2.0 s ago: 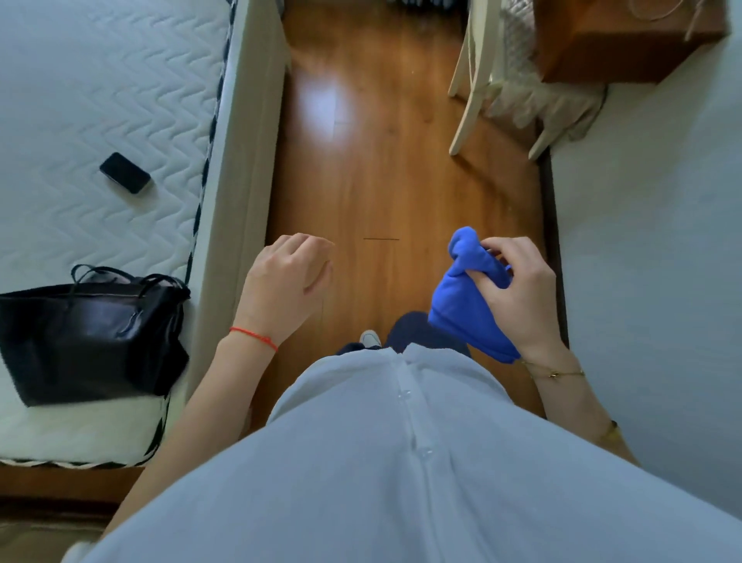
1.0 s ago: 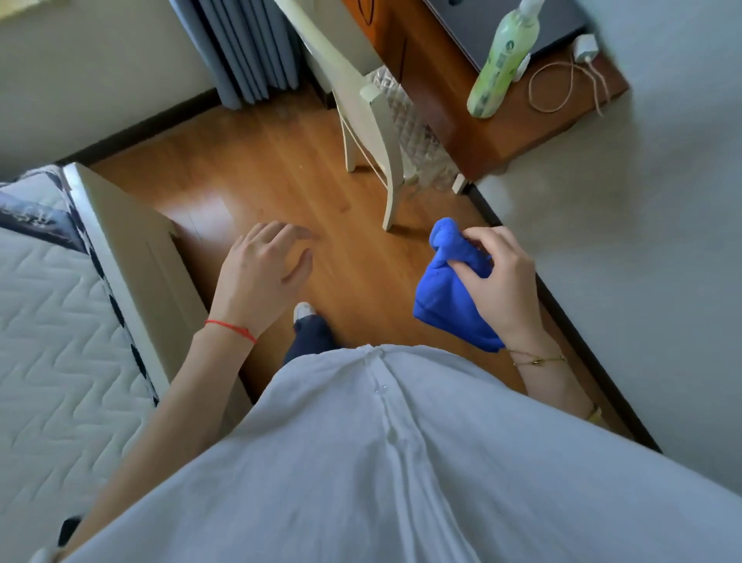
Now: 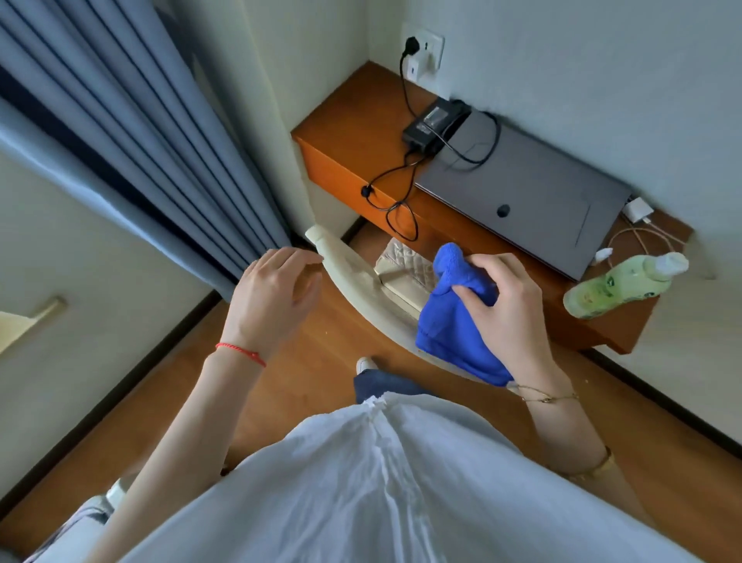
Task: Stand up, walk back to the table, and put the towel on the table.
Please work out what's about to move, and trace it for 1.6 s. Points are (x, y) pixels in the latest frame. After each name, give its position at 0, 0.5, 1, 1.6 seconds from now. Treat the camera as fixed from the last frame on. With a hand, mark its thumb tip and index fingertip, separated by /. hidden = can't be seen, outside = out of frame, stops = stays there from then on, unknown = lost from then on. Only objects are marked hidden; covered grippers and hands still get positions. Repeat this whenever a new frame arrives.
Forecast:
blue towel: (454, 317) (401, 212) (321, 148) (345, 119)
left hand: (312, 275)/(315, 261) (282, 163)/(287, 157) (235, 96)/(242, 95) (274, 92)/(281, 84)
right hand: (465, 288)/(469, 265) (414, 189)/(417, 170) (333, 130)/(343, 115) (354, 102)/(362, 94)

